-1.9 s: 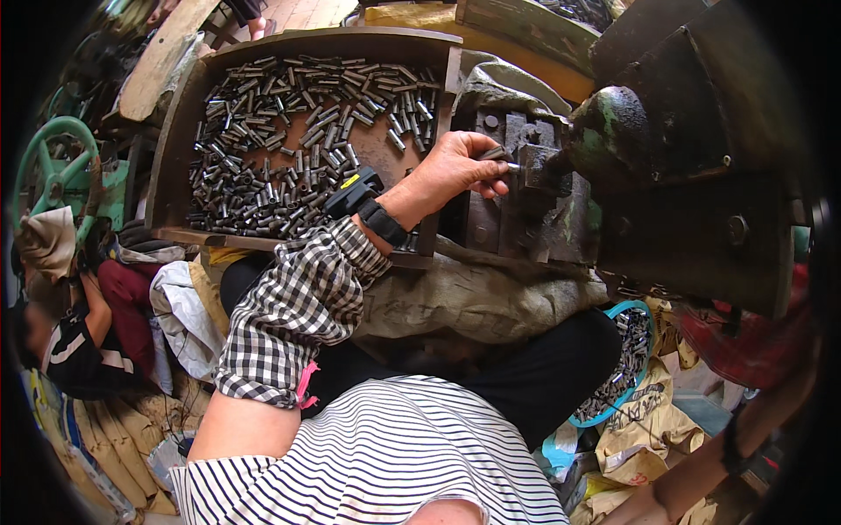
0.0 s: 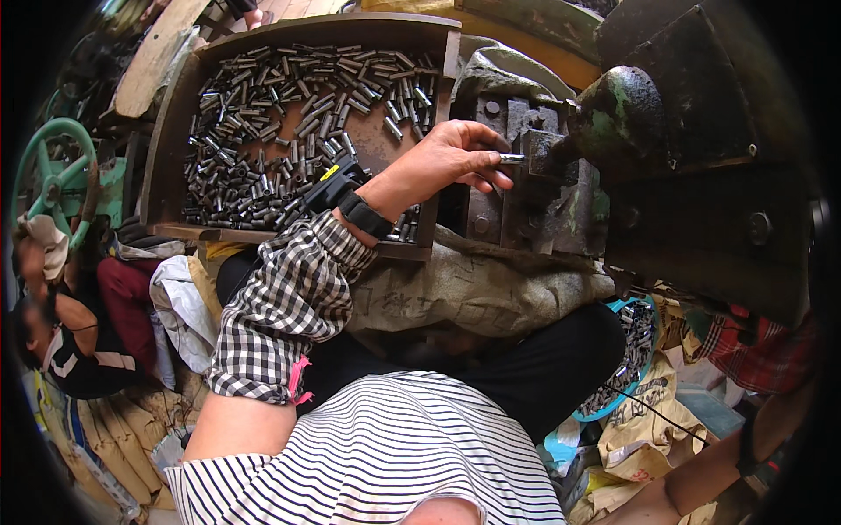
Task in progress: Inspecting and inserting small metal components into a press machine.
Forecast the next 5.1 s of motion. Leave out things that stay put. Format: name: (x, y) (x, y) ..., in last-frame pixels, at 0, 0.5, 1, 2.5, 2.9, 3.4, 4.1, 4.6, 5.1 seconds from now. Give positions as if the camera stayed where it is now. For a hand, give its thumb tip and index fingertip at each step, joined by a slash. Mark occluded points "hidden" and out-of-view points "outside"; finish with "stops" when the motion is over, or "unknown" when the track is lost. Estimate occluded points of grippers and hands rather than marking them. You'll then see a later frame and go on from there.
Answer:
red plaid cloth: hidden (734, 333) (630, 305) stops
small steel tube: (511, 159) (518, 156) (382, 186) hidden hidden hidden hidden hidden hidden
handful of steel tubes: hidden hidden hidden hidden (387, 187) (391, 182) (392, 180) (389, 210) (334, 153)
short steel sleeve: hidden hidden hidden (416, 187) (412, 182) (412, 185) (411, 188) (391, 224) hidden
left hand: (501, 154)/(506, 145) (523, 157)/(518, 153) (386, 189)/(384, 174) (371, 198)/(365, 192) (377, 180)/(391, 179) (381, 176)/(394, 175) (390, 180)/(397, 181) (396, 235)/(414, 195) (340, 164)/(349, 155)

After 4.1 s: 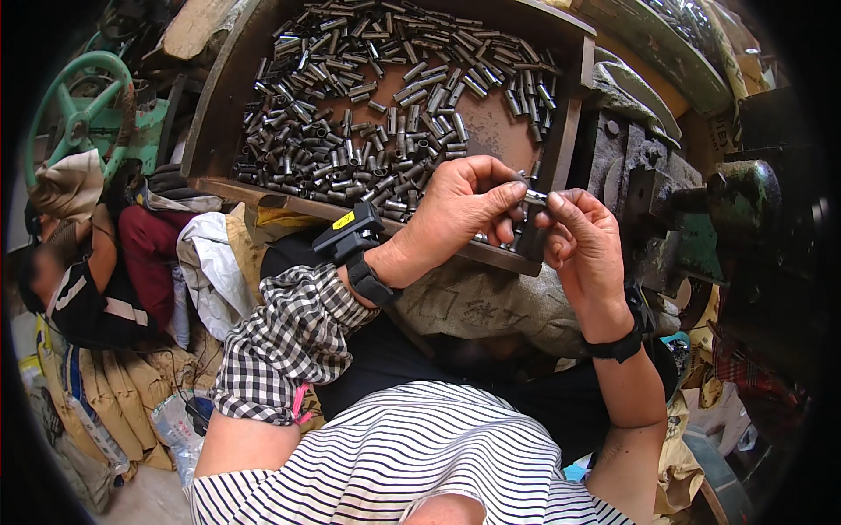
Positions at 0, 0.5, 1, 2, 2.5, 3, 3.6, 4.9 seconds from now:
handful of steel tubes: (518, 184) (515, 219) (450, 136) (516, 168) (522, 171) (519, 171) (512, 182) (440, 161)
short steel sleeve: (536, 198) (512, 236) hidden hidden hidden hidden hidden hidden
short steel sleeve: hidden hidden hidden (553, 189) (553, 188) (546, 196) (538, 204) hidden
left hand: (519, 185)/(520, 187) (520, 250)/(544, 208) (457, 150)/(467, 142) (525, 185)/(522, 182) (524, 177)/(533, 175) (526, 176)/(530, 180) (530, 190)/(532, 195) (448, 169)/(447, 154)
right hand: (562, 195)/(557, 201) (532, 226)/(528, 230) (511, 108)/(519, 99) (563, 197)/(565, 186) (574, 189)/(567, 187) (569, 189)/(561, 195) (556, 202)/(559, 210) (542, 99)/(543, 90)

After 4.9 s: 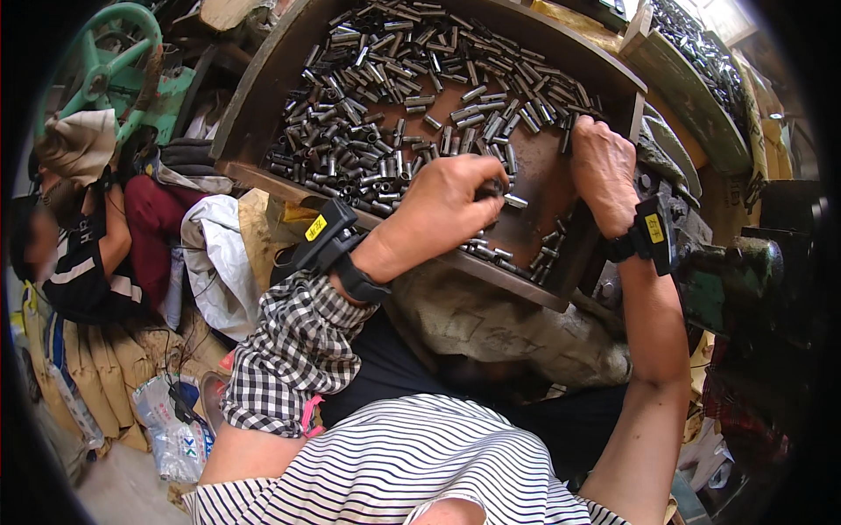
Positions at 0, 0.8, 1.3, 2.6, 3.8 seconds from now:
handful of steel tubes: (491, 190) (525, 211) (545, 206) (559, 228) (554, 227)
short steel sleeve: hidden (569, 248) (577, 241) (587, 256) (580, 257)
left hand: (498, 200)/(499, 184) (530, 225)/(530, 212) (554, 215)/(559, 221) (575, 244)/(572, 247) (572, 245)/(571, 244)
right hand: (586, 142)/(589, 134) (587, 246)/(583, 240) (597, 243)/(589, 239) (607, 248)/(604, 259) (596, 252)/(591, 257)

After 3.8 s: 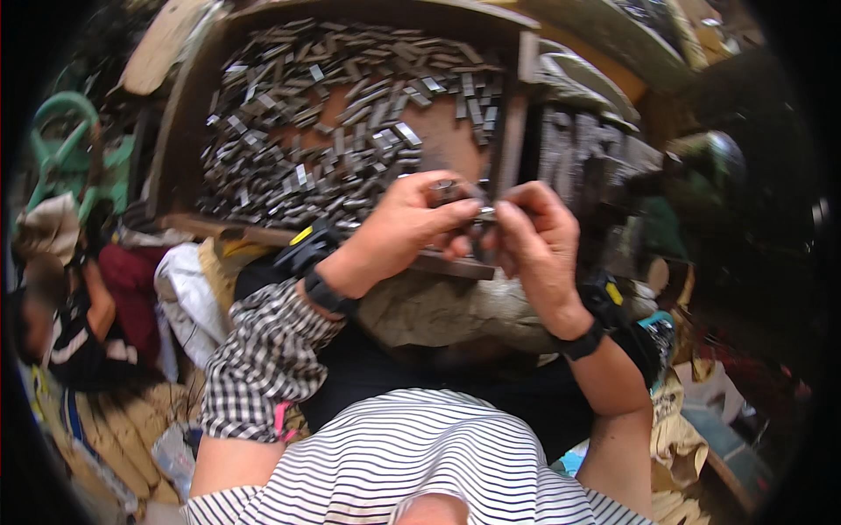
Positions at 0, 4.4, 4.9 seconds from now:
handful of steel tubes: (449, 192) (585, 175) (544, 167)
left hand: (471, 204)/(475, 204) (588, 171)/(585, 168) (539, 166)/(538, 149)

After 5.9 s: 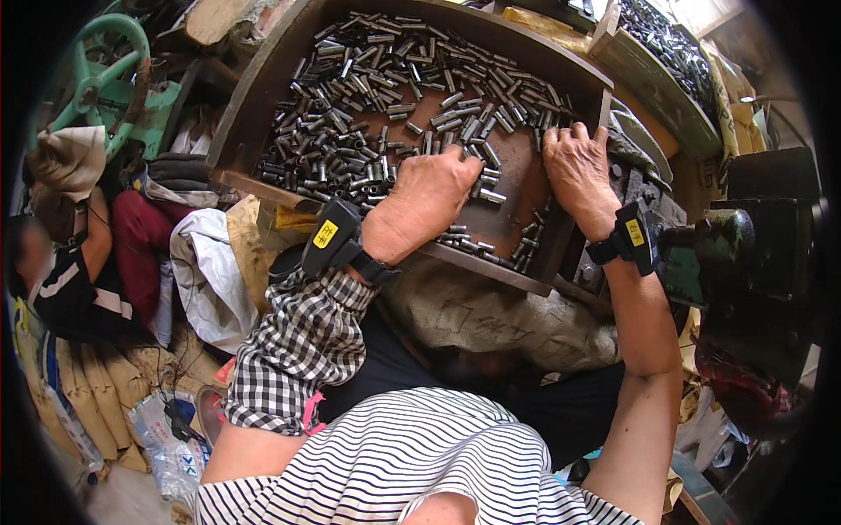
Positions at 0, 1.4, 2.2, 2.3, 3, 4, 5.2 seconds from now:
small steel tube: hidden (500, 192) (533, 231) (533, 232) (545, 221) (545, 224) hidden
left hand: (467, 184)/(466, 171) (466, 202)/(463, 193) (537, 212)/(530, 205) (539, 214)/(531, 206) (528, 212)/(530, 211) (531, 210)/(533, 212) (478, 198)/(472, 183)
right hand: (562, 152)/(559, 140) (516, 217)/(517, 214) (537, 241)/(528, 245) (538, 241)/(528, 245) (558, 226)/(550, 214) (564, 228)/(564, 224) (529, 229)/(536, 217)

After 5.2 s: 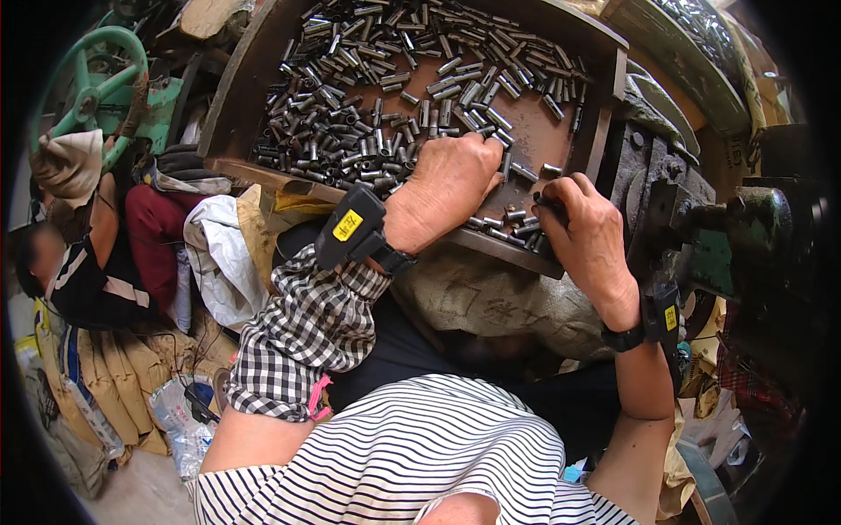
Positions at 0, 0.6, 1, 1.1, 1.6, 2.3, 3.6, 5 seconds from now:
handful of steel tubes: hidden (508, 165) (521, 156) (522, 157) (534, 195) (470, 121) (469, 191) (522, 165)
left hand: (489, 175)/(482, 159) (519, 178)/(515, 160) (528, 166)/(533, 167) (528, 168)/(534, 170) (544, 200)/(552, 182) (490, 132)/(495, 124) (465, 203)/(460, 182) (535, 181)/(544, 176)
right hand: (546, 209)/(553, 195) (550, 198)/(552, 190) (558, 195)/(548, 192) (559, 194)/(548, 192) (557, 196)/(560, 195) (539, 181)/(537, 172) (544, 229)/(561, 217) (577, 208)/(573, 204)

